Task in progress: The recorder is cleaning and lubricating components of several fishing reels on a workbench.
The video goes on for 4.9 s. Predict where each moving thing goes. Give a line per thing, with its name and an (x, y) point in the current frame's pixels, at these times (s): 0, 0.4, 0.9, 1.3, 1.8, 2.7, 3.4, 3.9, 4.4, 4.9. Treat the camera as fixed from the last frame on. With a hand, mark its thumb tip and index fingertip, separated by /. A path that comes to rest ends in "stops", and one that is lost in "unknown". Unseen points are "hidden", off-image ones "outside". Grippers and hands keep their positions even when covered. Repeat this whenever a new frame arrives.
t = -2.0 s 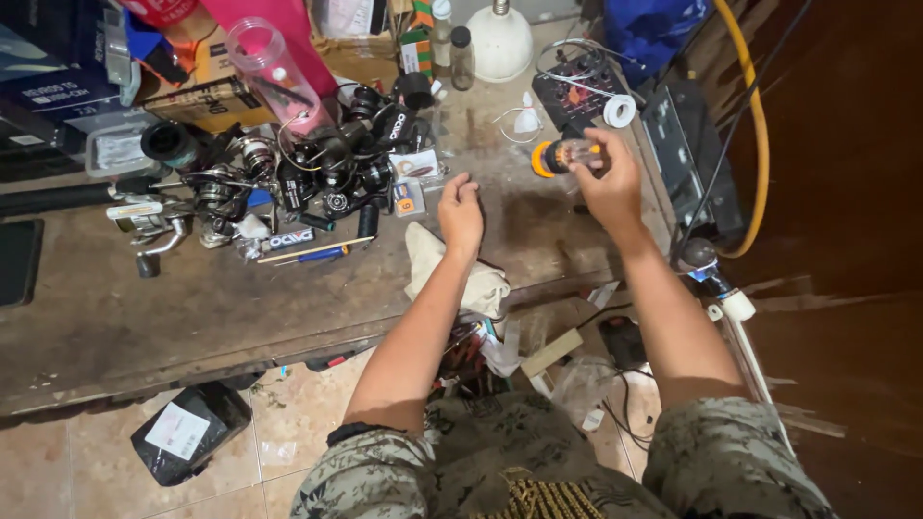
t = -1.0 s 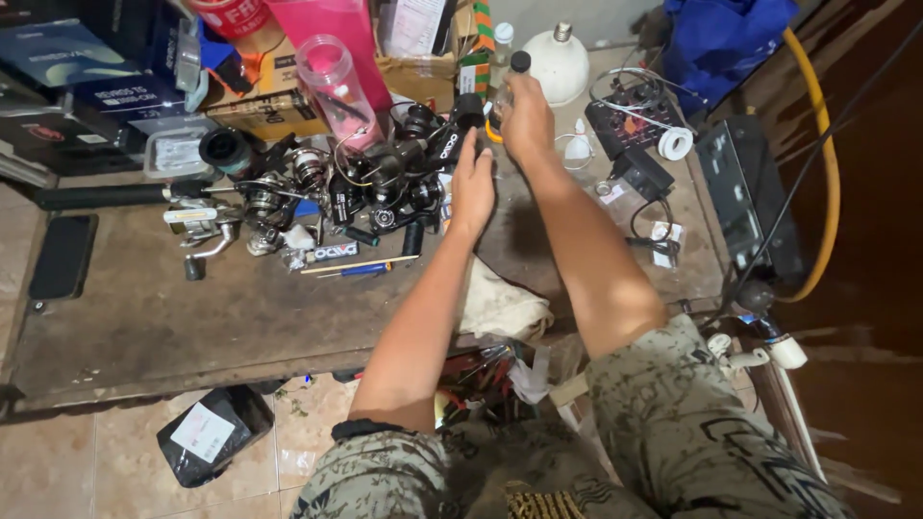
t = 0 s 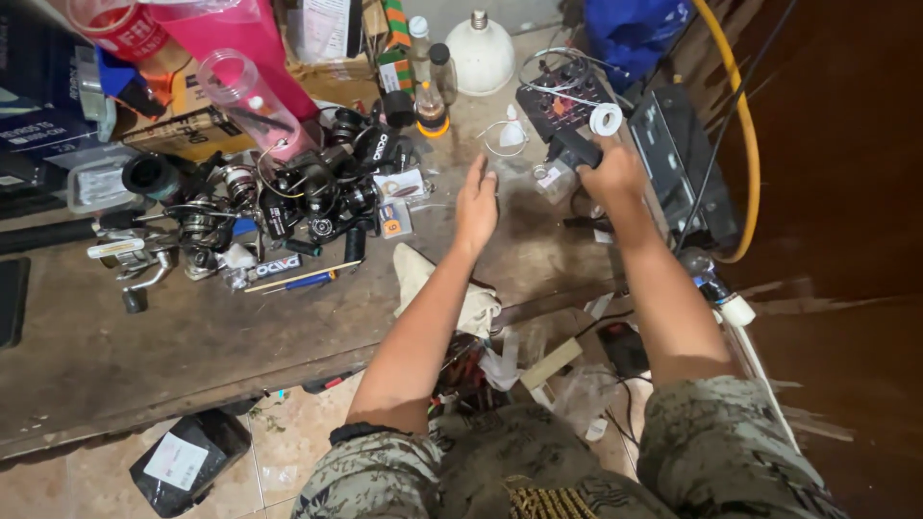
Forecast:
black power adapter with cord: (577, 147) (598, 114) (569, 26) (491, 73) (452, 115) (445, 128) stops
white tape spool: (606, 118) (606, 118) (606, 118) (606, 118) (606, 118) (588, 116) (581, 126) (514, 133) (424, 164) (430, 173)
left hand: (490, 174)/(482, 155) (491, 176)/(483, 157) (477, 171)/(473, 155) (443, 153)/(452, 152) (424, 177)/(393, 163) (462, 179)/(414, 153) (482, 170)/(460, 145) (470, 170)/(455, 149) (421, 175)/(419, 164) (432, 176)/(426, 163)
right hand: (579, 169)/(594, 139) (595, 138)/(613, 109) (567, 49)/(585, 24) (493, 94)/(499, 85) (460, 122)/(460, 128) (588, 139)/(600, 128) (570, 139)/(578, 131) (520, 139)/(521, 136) (431, 173)/(428, 168) (485, 154)/(480, 148)

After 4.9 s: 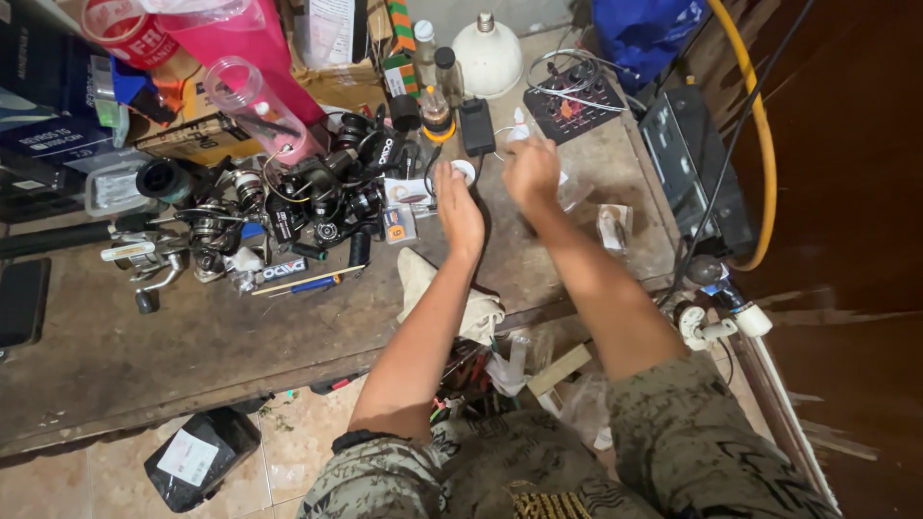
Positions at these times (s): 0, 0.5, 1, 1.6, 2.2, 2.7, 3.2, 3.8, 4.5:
black audio mixer with white cable: (573, 101) (573, 101) (565, 101) (523, 106) (519, 95) stops
small plastic parts packet with white card: (614, 226) (614, 226) (614, 226) (614, 226) (614, 226) (604, 218) (548, 195) (457, 180) (452, 159)
off-white cloth rag: (459, 303) (459, 303) (459, 303) (459, 303) (459, 303) (459, 303) (459, 303) (459, 303) (465, 339)
left hand: (454, 175)/(448, 163) (464, 175)/(455, 160) (470, 175)/(459, 158) (476, 178)/(465, 163) (523, 191)/(517, 177) (525, 213)/(518, 199) (502, 211)/(495, 198) (438, 202)/(433, 189) (429, 219)/(424, 207)
right hand: (508, 153)/(503, 147) (531, 144)/(534, 126) (553, 125)/(608, 86) (522, 145)/(553, 101) (600, 184)/(597, 162) (591, 218)/(613, 185) (543, 191)/(542, 182) (473, 166)/(484, 146) (453, 274)/(442, 255)

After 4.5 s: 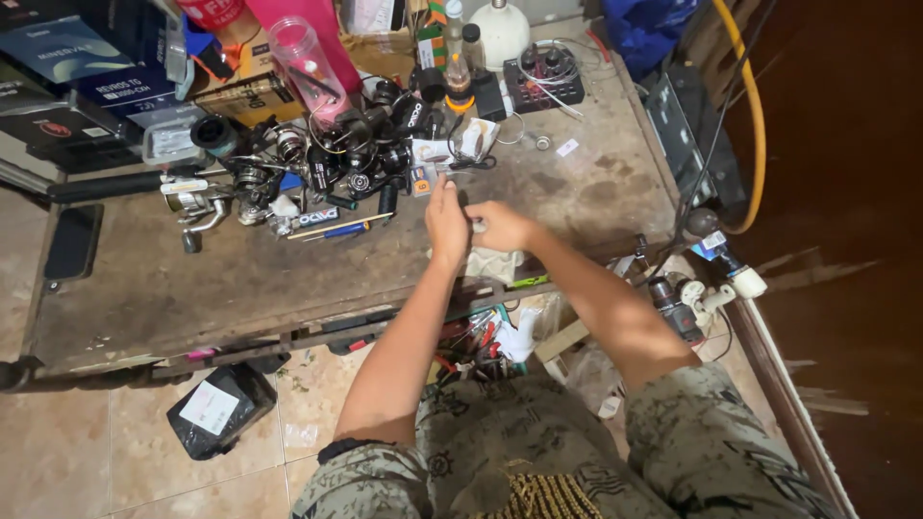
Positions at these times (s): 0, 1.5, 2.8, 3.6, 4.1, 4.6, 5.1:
off-white cloth rag: (487, 259) (624, 26) (651, 104) (619, 83) (590, 176) (532, 210) (578, 134)
left hand: (449, 184)/(444, 175) (575, 127)/(573, 114) (594, 155)/(595, 149) (556, 147)/(557, 138) (530, 206)/(530, 195) (501, 216)/(501, 205) (535, 180)/(534, 170)
right hand: (468, 241)/(458, 223) (607, 76)/(602, 49) (628, 155)/(620, 134) (604, 133)/(587, 108) (584, 204)/(566, 183) (531, 240)/(511, 226) (575, 167)/(558, 149)

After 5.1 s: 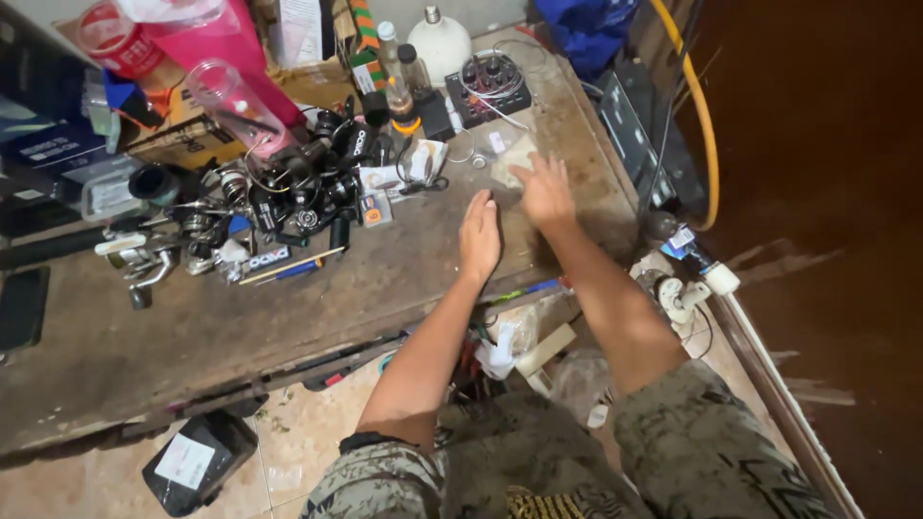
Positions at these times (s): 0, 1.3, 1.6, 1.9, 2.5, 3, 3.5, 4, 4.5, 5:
off-white cloth rag: (516, 160) (480, 233) (433, 282) (499, 247) (509, 225) (509, 225) (509, 225) (509, 225) (509, 225) (503, 212)
small tube with black cap: (595, 266) (595, 266) (595, 266) (595, 266) (597, 239) (579, 234) (577, 239) (543, 273) (549, 302) hidden
left hand: (488, 204)/(487, 192) (439, 247)/(439, 235) (431, 259)/(430, 245) (464, 260)/(467, 247) (504, 262)/(504, 246) (506, 263)/(506, 252) (504, 263)/(504, 251) (495, 265)/(497, 254) (491, 261)/(493, 251) (472, 247)/(476, 235)
right hand: (528, 185)/(509, 168) (483, 254)/(467, 235) (438, 294)/(430, 277) (516, 264)/(495, 248) (604, 242)/(604, 242) (581, 234)/(578, 233) (587, 234)/(582, 235) (564, 268)/(561, 269) (560, 300)/(557, 296) (506, 235)/(503, 211)

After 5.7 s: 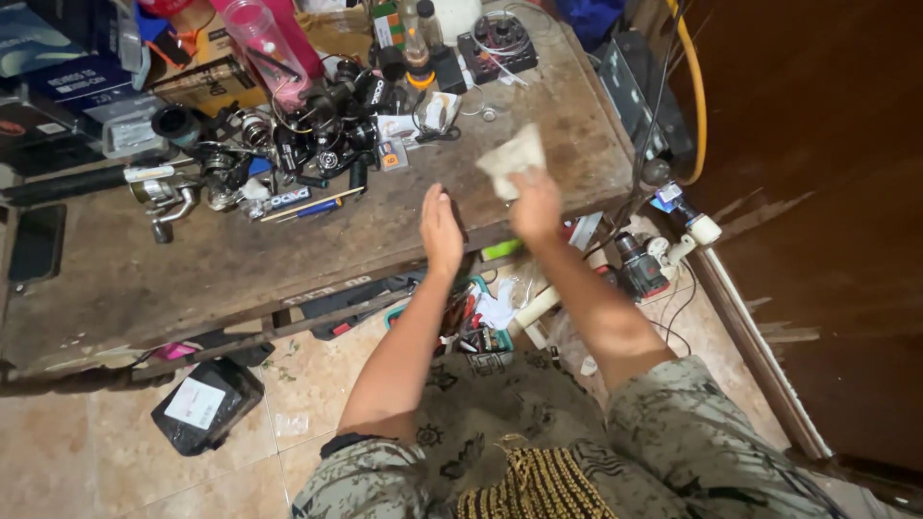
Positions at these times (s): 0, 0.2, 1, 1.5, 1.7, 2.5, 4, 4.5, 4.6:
off-white cloth rag: (513, 160) (401, 214) (552, 90) (533, 138) (478, 126) (444, 153) (408, 206) (447, 196) (474, 184)
left hand: (441, 197)/(439, 187) (421, 200)/(416, 186) (427, 197)/(428, 187) (432, 197)/(431, 185) (433, 196)/(431, 183) (430, 200)/(425, 184) (382, 230)/(377, 213) (427, 207)/(418, 189) (445, 197)/(436, 181)
right hand: (522, 199)/(509, 175) (433, 232)/(425, 209) (578, 120)/(559, 91) (528, 171)/(523, 149) (489, 155)/(480, 137) (456, 183)/(434, 163) (410, 215)/(382, 212) (450, 211)/(427, 207) (483, 196)/(456, 192)

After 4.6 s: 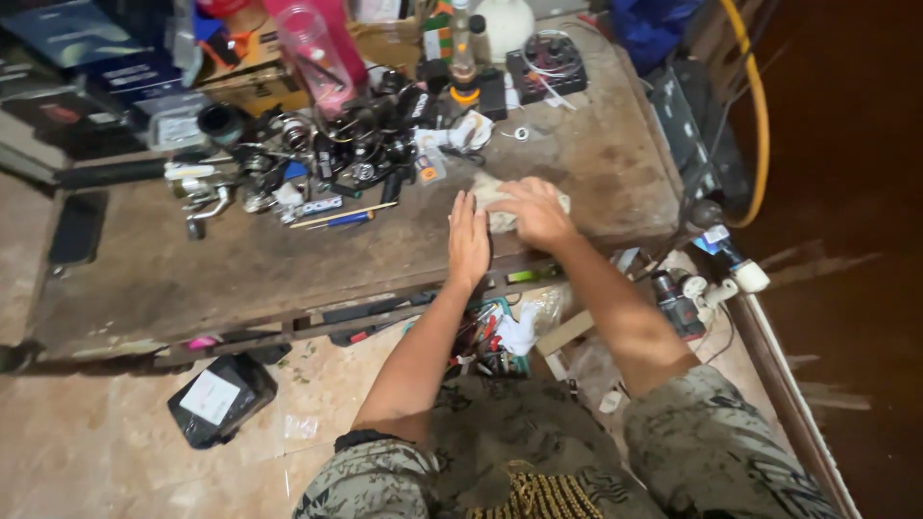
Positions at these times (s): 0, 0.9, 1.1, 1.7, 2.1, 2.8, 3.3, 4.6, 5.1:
off-white cloth rag: (512, 202) (517, 200) (493, 237) (461, 211) (527, 212) (520, 167) (589, 180) (538, 201) (477, 235)
left hand: (479, 211)/(471, 193) (487, 207)/(481, 190) (455, 222)/(447, 205) (420, 226)/(417, 213) (437, 220)/(438, 205) (435, 207)/(436, 194) (470, 224)/(468, 210) (428, 248)/(427, 230) (439, 232)/(436, 215)
right hand: (518, 213)/(490, 207) (517, 220)/(506, 196) (488, 255)/(467, 236) (463, 230)/(442, 221) (555, 220)/(523, 212) (532, 161)/(513, 139) (571, 211)/(574, 182) (519, 227)/(524, 213) (477, 255)/(468, 249)

